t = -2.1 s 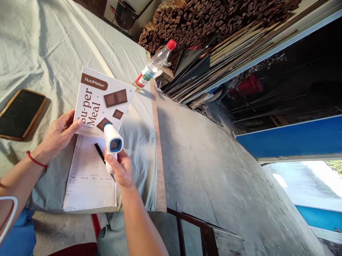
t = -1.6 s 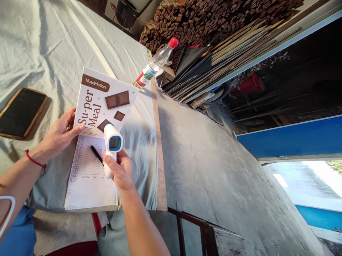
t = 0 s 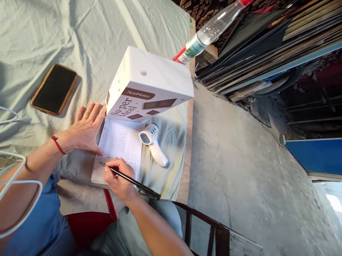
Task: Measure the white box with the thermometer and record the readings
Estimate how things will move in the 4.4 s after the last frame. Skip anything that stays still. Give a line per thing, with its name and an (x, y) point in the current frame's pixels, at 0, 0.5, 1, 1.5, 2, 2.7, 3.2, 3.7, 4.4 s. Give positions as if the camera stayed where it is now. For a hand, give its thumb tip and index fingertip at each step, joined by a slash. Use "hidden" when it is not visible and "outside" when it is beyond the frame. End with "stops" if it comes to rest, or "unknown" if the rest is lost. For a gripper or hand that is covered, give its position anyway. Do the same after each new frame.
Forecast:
white Super Meal box: (146, 88) (146, 88) (146, 88) (146, 88) (146, 88) (146, 88) (147, 87) (143, 73) (147, 69)
white and blue infrared thermometer: (153, 144) (153, 144) (153, 144) (153, 144) (153, 144) (153, 144) (153, 144) (152, 136) (149, 120)
black pen: (131, 181) (122, 180) (124, 180) (123, 180) (126, 181) (131, 181) (123, 147) (120, 145) (120, 145)
left hand: (104, 154)/(109, 110) (105, 155)/(109, 109) (105, 155)/(107, 109) (106, 155)/(108, 109) (106, 154)/(108, 109) (106, 154)/(108, 108) (115, 119)/(114, 87) (116, 102)/(111, 85) (124, 104)/(120, 91)
right hand: (107, 168)/(106, 169) (104, 166)/(101, 169) (105, 166)/(103, 170) (105, 166)/(103, 171) (108, 166)/(105, 170) (111, 166)/(109, 170) (127, 153)/(130, 158) (149, 143)/(154, 143) (144, 128)/(136, 133)

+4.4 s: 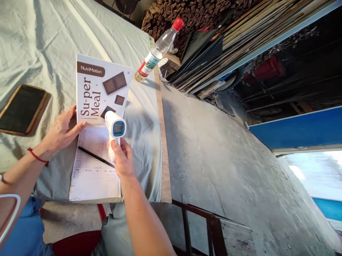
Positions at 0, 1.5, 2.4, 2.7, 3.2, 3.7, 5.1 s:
white Super Meal box: (103, 90) hidden (113, 107) stops
white and blue infrared thermometer: (115, 132) (129, 149) (125, 155) stops
black pen: (98, 157) (98, 157) (104, 196) (104, 192) (99, 194) (100, 194) (103, 194)
right hand: (112, 141)/(109, 145) (127, 154)/(134, 145) (89, 188)/(84, 188) (85, 185)/(83, 188) (81, 185)/(79, 190) (82, 185)/(80, 190) (85, 184)/(83, 189)

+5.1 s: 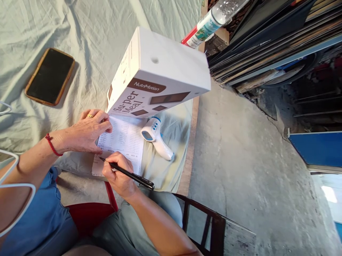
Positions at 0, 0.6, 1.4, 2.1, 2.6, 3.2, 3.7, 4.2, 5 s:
white Super Meal box: (154, 78) (154, 78) (147, 81) (146, 58) (150, 46) (151, 50) (154, 56) (149, 77) (153, 76)
white and blue infrared thermometer: (156, 138) (156, 138) (157, 125) (163, 107) (170, 99) (160, 104) (152, 114) (151, 132) (152, 138)
black pen: (128, 174) (130, 172) (120, 140) (120, 140) (120, 140) (120, 140) (120, 140) (120, 140) (137, 179)
left hand: (101, 149)/(106, 135) (102, 149)/(107, 134) (119, 111)/(122, 79) (123, 84)/(115, 83) (124, 89)/(113, 83) (125, 89)/(118, 79) (124, 93)/(122, 72) (112, 104)/(117, 77) (101, 148)/(107, 133)
right hand: (108, 162)/(107, 166) (108, 162)/(108, 166) (143, 140)/(147, 133) (155, 119)/(144, 125) (163, 109)/(147, 115) (157, 113)/(143, 114) (149, 126)/(142, 118) (147, 141)/(154, 132) (112, 167)/(109, 167)

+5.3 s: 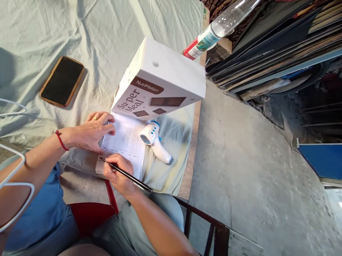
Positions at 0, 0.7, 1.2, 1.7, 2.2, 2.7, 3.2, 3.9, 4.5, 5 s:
white Super Meal box: (157, 83) (157, 83) (157, 83) (157, 83) (157, 83) (157, 83) (150, 82) (152, 62) (152, 64) (151, 65)
white and blue infrared thermometer: (155, 142) (155, 142) (155, 142) (155, 142) (155, 142) (155, 142) (155, 142) (173, 120) (152, 108) (153, 108)
black pen: (126, 174) (126, 174) (126, 174) (127, 176) (130, 177) (152, 170) (127, 137) (144, 134) stops
left hand: (101, 151)/(111, 137) (103, 151)/(111, 137) (102, 149)/(111, 137) (103, 151)/(111, 136) (103, 149)/(111, 136) (105, 144)/(109, 135) (123, 105)/(121, 81) (133, 82)/(121, 74) (129, 95)/(127, 82) (127, 98)/(128, 77)
right hand: (108, 163)/(106, 165) (108, 162)/(106, 165) (108, 163)/(107, 166) (110, 162)/(108, 166) (110, 162)/(109, 166) (124, 157)/(124, 160) (132, 143)/(133, 139) (175, 128)/(159, 137) (155, 115)/(141, 122) (156, 114)/(142, 121)

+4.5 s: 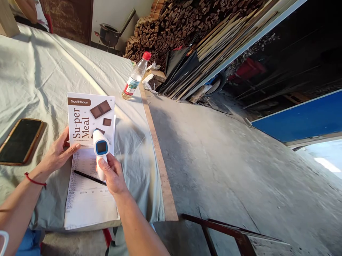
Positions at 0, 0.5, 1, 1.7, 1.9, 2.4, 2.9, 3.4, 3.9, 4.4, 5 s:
white Super Meal box: (91, 120) (92, 120) (91, 121) (98, 127) (100, 131) (95, 136) stops
white and blue infrared thermometer: (101, 151) (101, 151) (100, 158) (115, 166) (121, 166) (124, 174) stops
black pen: (93, 178) (93, 178) (93, 178) (93, 178) (93, 178) (102, 189) (85, 229) (81, 233) (85, 230) (90, 230) (92, 230)
left hand: (81, 145)/(82, 132) (81, 147)/(81, 129) (81, 147)/(81, 130) (84, 149)/(78, 126) (84, 149)/(82, 131) (72, 165)/(72, 161) (74, 200)/(80, 183) stops
right hand: (100, 158)/(98, 162) (100, 158)/(98, 163) (102, 166)/(97, 169) (118, 175)/(119, 161) (122, 173)/(123, 161) (108, 194)/(107, 196) (76, 216)/(75, 218) (76, 217)/(74, 224) (76, 216)/(75, 223) (77, 215)/(77, 220) (78, 215)/(77, 221)

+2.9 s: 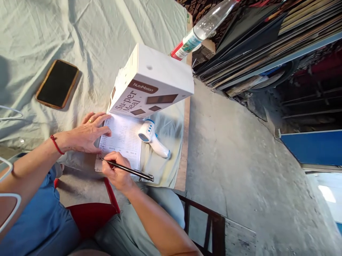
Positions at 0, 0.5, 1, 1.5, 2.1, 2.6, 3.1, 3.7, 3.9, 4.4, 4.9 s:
white Super Meal box: (148, 85) (148, 85) (148, 85) (148, 85) (148, 85) (148, 85) (153, 75) (159, 62) (157, 62) (157, 56) (154, 59)
white and blue infrared thermometer: (153, 139) (153, 139) (153, 139) (153, 139) (153, 139) (153, 139) (144, 130) (155, 120) (156, 110) (150, 107) (157, 110)
black pen: (128, 169) (122, 172) (122, 171) (126, 172) (125, 173) (117, 140) (116, 134) stops
left hand: (99, 151)/(107, 138) (99, 152)/(107, 139) (100, 152)/(107, 139) (100, 152)/(107, 139) (99, 152)/(107, 139) (90, 116)/(95, 109) unknown
right hand: (105, 162)/(105, 163) (104, 163)/(104, 167) (104, 162)/(104, 166) (105, 162)/(106, 165) (106, 162)/(106, 166) (120, 147)/(118, 149) (138, 138)/(145, 125) (154, 133)/(148, 123) (154, 115)/(140, 118) (151, 108)/(137, 116) (158, 114)/(146, 113)

